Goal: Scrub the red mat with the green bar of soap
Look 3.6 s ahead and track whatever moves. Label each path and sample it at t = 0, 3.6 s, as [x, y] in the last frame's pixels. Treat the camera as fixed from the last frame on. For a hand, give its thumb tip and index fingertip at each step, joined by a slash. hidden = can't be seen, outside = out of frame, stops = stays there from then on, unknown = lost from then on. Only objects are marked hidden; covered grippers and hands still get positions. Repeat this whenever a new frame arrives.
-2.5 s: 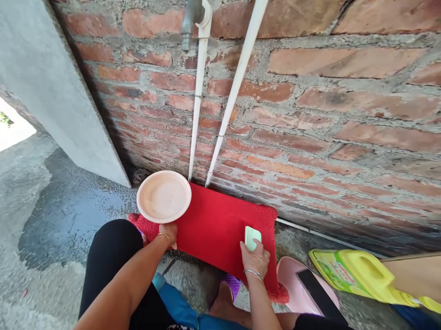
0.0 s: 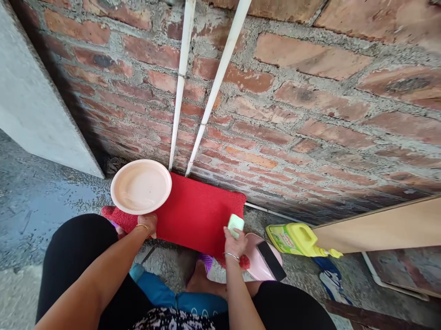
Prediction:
left hand: [151, 239]/[152, 227] [172, 223]/[174, 210]

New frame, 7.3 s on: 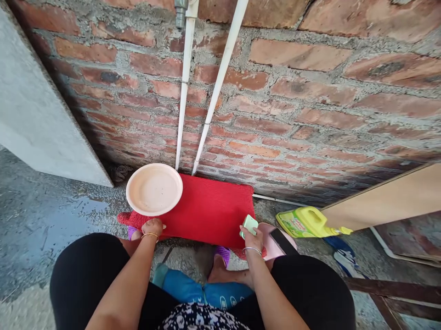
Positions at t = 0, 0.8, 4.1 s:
green bar of soap: [249, 225] [185, 220] hidden
right hand: [238, 224]/[246, 225] [183, 231]/[185, 218] unknown

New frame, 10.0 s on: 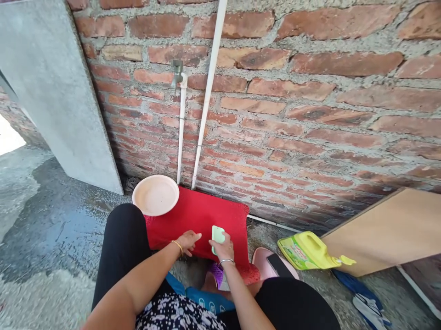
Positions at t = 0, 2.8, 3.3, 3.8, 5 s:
green bar of soap: [218, 237] hidden [230, 210] [230, 210] [198, 204]

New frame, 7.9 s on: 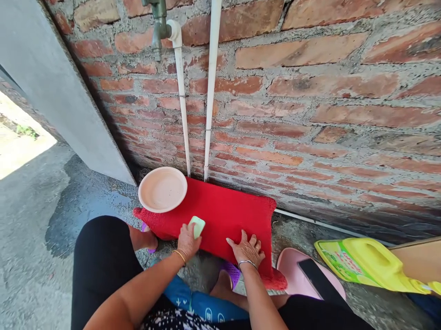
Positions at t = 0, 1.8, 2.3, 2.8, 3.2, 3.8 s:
green bar of soap: [196, 226] [234, 210] [214, 189] [206, 187] [200, 185] [197, 189]
left hand: [199, 239]/[195, 226] [235, 215]/[229, 207] [221, 194]/[213, 190] unknown

